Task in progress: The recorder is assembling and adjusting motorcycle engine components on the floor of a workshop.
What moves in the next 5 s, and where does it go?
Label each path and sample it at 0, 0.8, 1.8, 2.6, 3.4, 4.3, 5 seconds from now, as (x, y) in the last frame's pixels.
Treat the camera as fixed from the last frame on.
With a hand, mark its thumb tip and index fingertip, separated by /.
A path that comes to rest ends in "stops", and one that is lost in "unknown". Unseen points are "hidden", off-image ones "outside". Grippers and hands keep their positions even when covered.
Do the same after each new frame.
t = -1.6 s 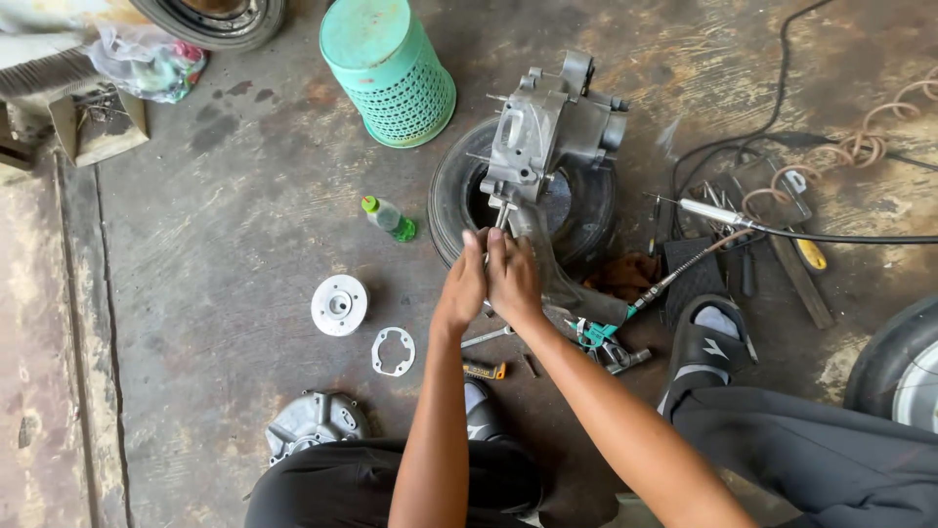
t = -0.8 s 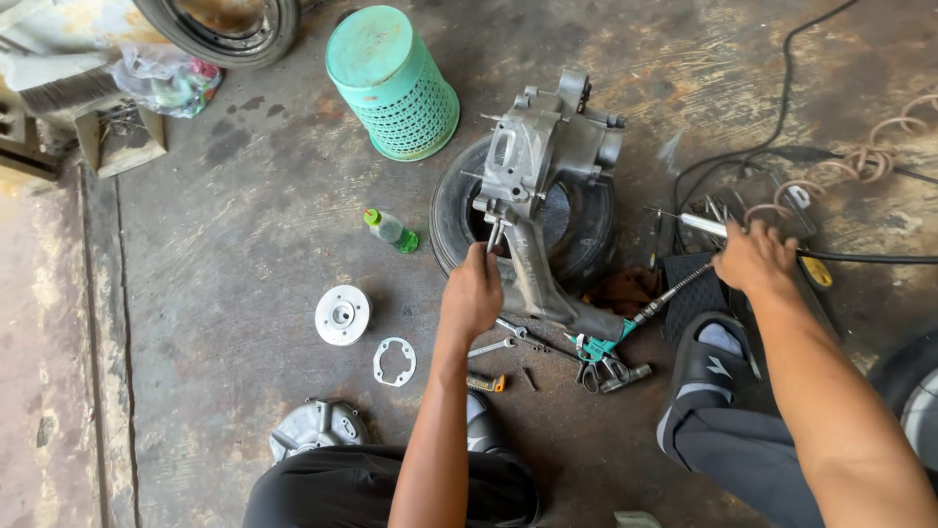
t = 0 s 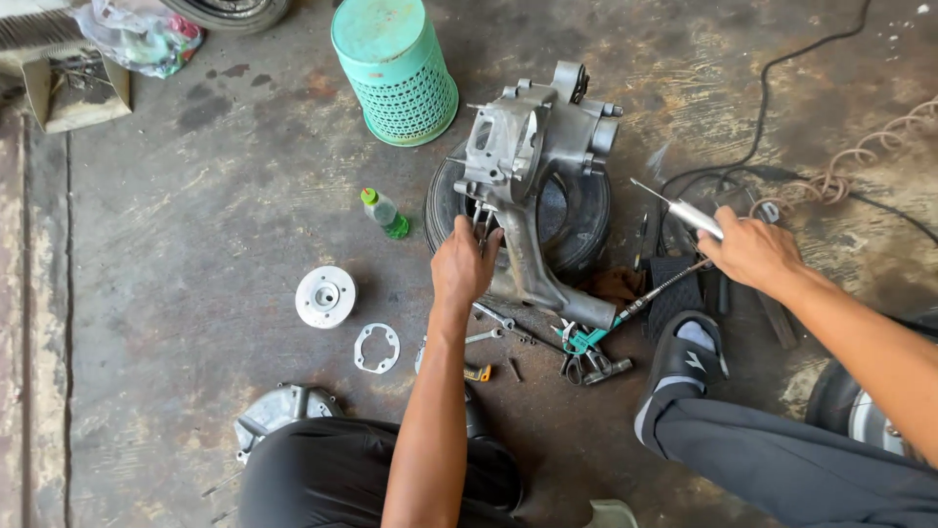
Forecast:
silver rotary grinder handpiece: (698, 220) (580, 237) (559, 231) (560, 226) stops
left hand: (498, 232)/(469, 239) (499, 238)/(464, 232) (484, 227)/(483, 246) stops
right hand: (708, 233)/(729, 233) (585, 252)/(590, 230) (569, 239)/(574, 217) (567, 233)/(575, 215) stops

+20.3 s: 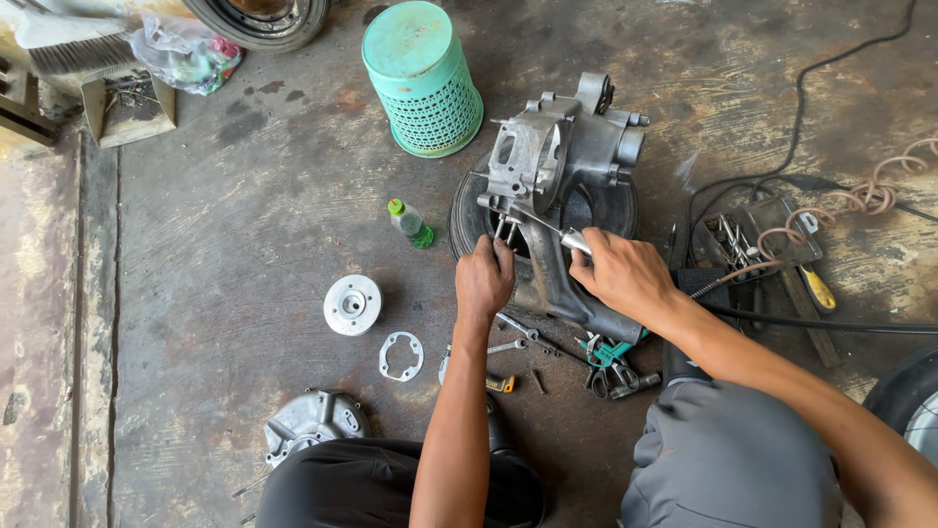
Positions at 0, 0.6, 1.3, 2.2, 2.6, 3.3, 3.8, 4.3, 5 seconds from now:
silver rotary grinder handpiece: (580, 243) (572, 242) (573, 240) (573, 241) (573, 240) (594, 236) stops
right hand: (583, 255)/(591, 241) (572, 252)/(582, 239) (571, 250)/(581, 237) (571, 251)/(581, 237) (572, 251)/(582, 239) (594, 251)/(608, 243) stops

